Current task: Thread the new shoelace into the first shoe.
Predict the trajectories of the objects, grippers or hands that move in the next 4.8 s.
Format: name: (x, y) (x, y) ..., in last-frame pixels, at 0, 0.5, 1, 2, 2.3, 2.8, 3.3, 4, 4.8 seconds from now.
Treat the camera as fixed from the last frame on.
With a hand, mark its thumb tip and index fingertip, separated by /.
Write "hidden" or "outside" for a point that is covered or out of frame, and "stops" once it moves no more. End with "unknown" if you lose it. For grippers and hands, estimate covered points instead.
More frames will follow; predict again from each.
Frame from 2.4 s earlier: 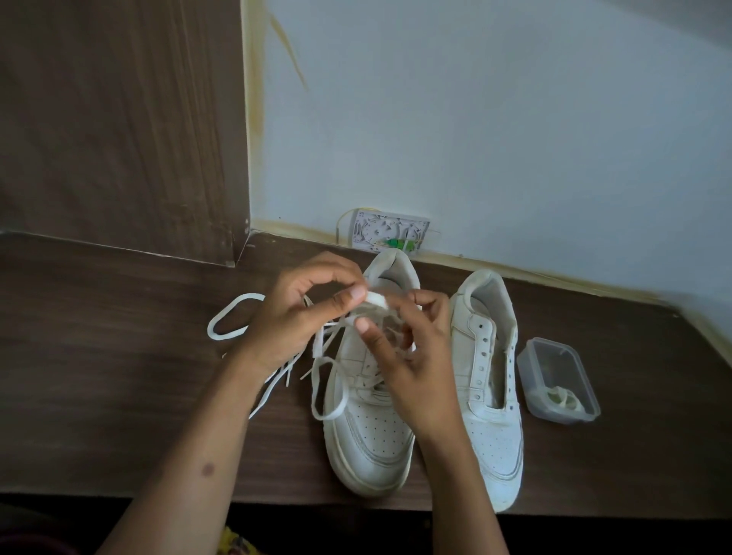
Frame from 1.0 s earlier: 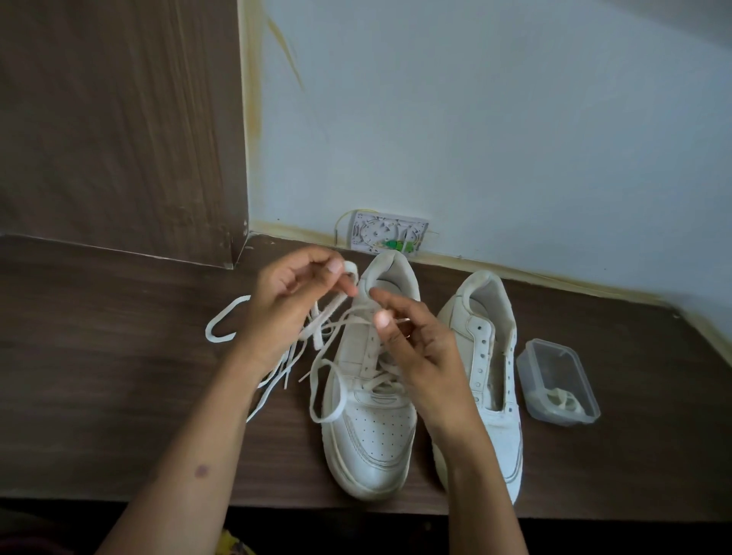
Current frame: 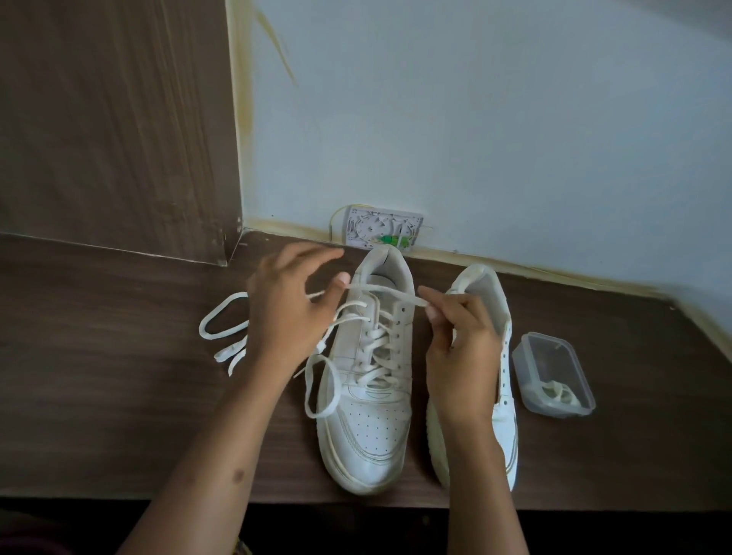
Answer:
flat white shoelace: (366, 332) (374, 343) (387, 346) (400, 333) (380, 350) (379, 336) (387, 331) stops
left hand: (349, 271)/(346, 252) (383, 280)/(384, 278) (385, 302)/(391, 304) (389, 310)/(400, 310) (395, 289)/(395, 294) (364, 273)/(384, 278) (358, 274)/(383, 286) (369, 317)/(362, 303) (356, 289)/(365, 300)
right hand: (432, 307)/(421, 282) (396, 299)/(406, 313) (417, 307)/(405, 312) (419, 310)/(407, 306) (414, 309)/(409, 312) (455, 306)/(458, 291) (562, 334)/(564, 321) (458, 308)/(459, 311) (521, 333)/(530, 309)

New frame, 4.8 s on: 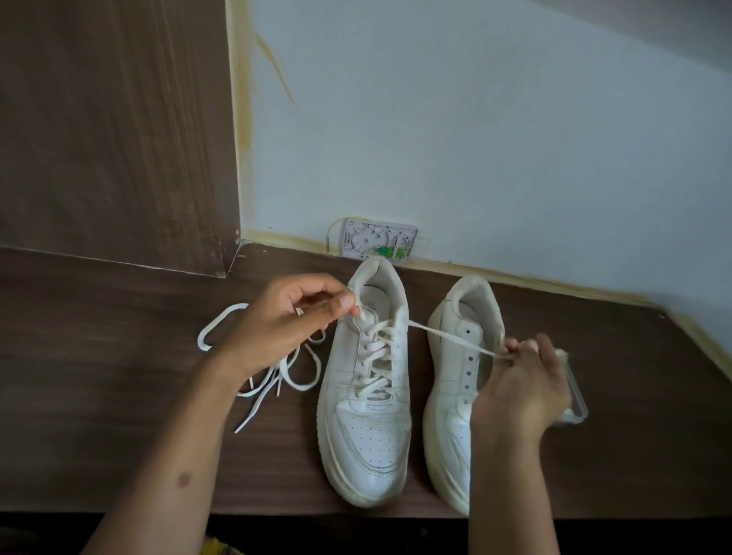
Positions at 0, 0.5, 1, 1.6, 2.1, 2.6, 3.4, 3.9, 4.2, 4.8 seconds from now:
flat white shoelace: (380, 341) (366, 338) (372, 347) (377, 352) (385, 338) (390, 318) (381, 340) stops
left hand: (351, 300)/(360, 310) (356, 276)/(352, 297) (379, 319)/(379, 278) (389, 333)/(390, 333) (381, 297)/(403, 287) (310, 245)/(304, 214) (320, 286)/(318, 273) (347, 308)/(352, 312) (341, 291)/(345, 316) (384, 291)/(390, 275)
right hand: (512, 342)/(520, 318) (374, 315)/(367, 311) (389, 329)/(373, 312) (402, 311)/(401, 304) (429, 292)/(416, 291) (473, 297)/(457, 290) (491, 315)/(481, 289) (415, 337)/(412, 345) (446, 300)/(443, 336) (417, 295)/(421, 275)

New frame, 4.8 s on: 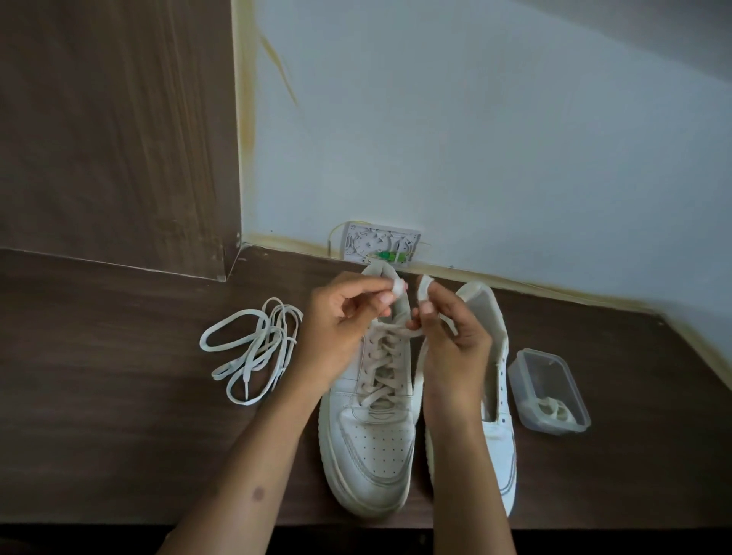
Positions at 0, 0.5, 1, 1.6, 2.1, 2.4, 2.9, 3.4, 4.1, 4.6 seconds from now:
white sneaker: (369, 395) (369, 395) (369, 395) (369, 395) (369, 395) (369, 395) (369, 395) (358, 391) (357, 345) (357, 345)
white sneaker: (477, 402) (477, 402) (477, 402) (477, 402) (477, 402) (477, 402) (477, 402) (477, 402) (464, 396) (455, 396)
flat white shoelace: (385, 347) (380, 348) (376, 355) (376, 339) (375, 347) (363, 342) (371, 351) (366, 314) stops
bunch of thin white shoelaces: (256, 348) (256, 348) (256, 348) (256, 348) (256, 348) (256, 348) (256, 348) (256, 348) (259, 376) (362, 390)
left hand: (389, 298)/(395, 282) (393, 306)/(388, 292) (379, 308)/(393, 275) (332, 288)/(333, 267) (345, 356)/(335, 349) (368, 273)/(367, 269) (363, 289)/(382, 275) (329, 292)/(348, 272) (293, 320)/(293, 312) (391, 362)/(400, 351)
right hand: (422, 303)/(426, 282) (401, 306)/(400, 297) (385, 318)/(385, 305) (426, 320)/(430, 315) (406, 328)/(398, 302) (395, 306)/(377, 292) (423, 288)/(409, 280) (388, 351)/(399, 334) (431, 345)/(445, 330) (429, 379)/(490, 353)

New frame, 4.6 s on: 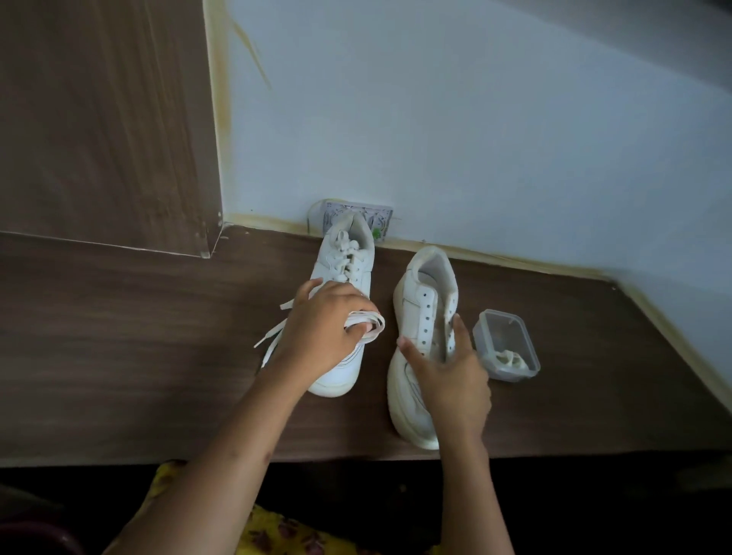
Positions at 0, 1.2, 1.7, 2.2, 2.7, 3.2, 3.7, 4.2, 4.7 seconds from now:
white sneaker: (424, 347) (409, 342) stops
bunch of thin white shoelaces: (337, 325) (396, 349) (400, 358) (405, 361) (417, 359) (437, 369) (461, 359) stops
left hand: (369, 323)/(377, 313) (344, 247)/(362, 228) (425, 312)/(437, 292) (438, 317)/(451, 310) (429, 320)/(437, 310) (422, 335)/(420, 330) (423, 342)/(421, 345) (423, 342)/(423, 343) (423, 346)/(420, 349)
right hand: (402, 334)/(457, 312) (510, 329)/(522, 313) (452, 321)/(441, 323) (443, 326)/(431, 324) (450, 318)/(449, 301) (524, 340)/(522, 333) (436, 357)/(435, 359) (439, 347)/(441, 351) (432, 355)/(433, 346)

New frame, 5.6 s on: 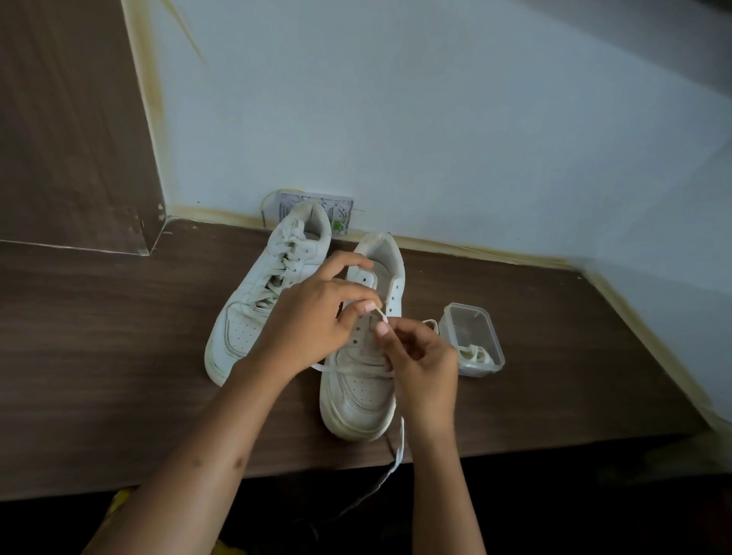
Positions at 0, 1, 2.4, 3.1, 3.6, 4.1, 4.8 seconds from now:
bunch of thin white shoelaces: (395, 360) (394, 369) (412, 365) (413, 365) (418, 365) (415, 367) (405, 357)
left hand: (371, 302)/(381, 307) (357, 359)/(363, 333) (355, 357)/(384, 318) (356, 357)/(376, 332) (382, 360)/(359, 335) (372, 325)/(357, 336) (373, 339)/(368, 329)
right hand: (381, 324)/(379, 323) (359, 337)/(358, 332) (434, 332)/(424, 331) (417, 352)/(411, 354) (416, 350)/(412, 360) (429, 356)/(421, 366) (392, 406)/(388, 379)

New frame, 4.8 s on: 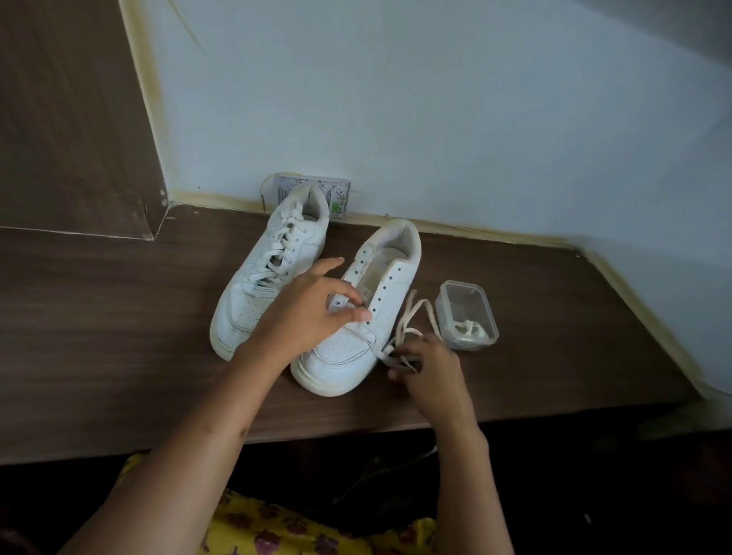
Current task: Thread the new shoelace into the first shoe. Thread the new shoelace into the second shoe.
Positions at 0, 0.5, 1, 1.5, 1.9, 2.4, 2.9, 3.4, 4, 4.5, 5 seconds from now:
bunch of thin white shoelaces: (407, 338) (497, 354) (425, 261) (197, 249) outside (9, 530) outside outside hidden hidden hidden
coiled white shoelace: (469, 331) (469, 331) (469, 331) (469, 331) (469, 331) (469, 331) (469, 331) (469, 321) (469, 308) (416, 324) (467, 300)
left hand: (371, 314)/(367, 305) (364, 304)/(366, 301) (378, 269)/(385, 293) outside unknown
right hand: (391, 378)/(388, 353) (549, 325)/(554, 317) (525, 185)/(528, 157) outside unknown

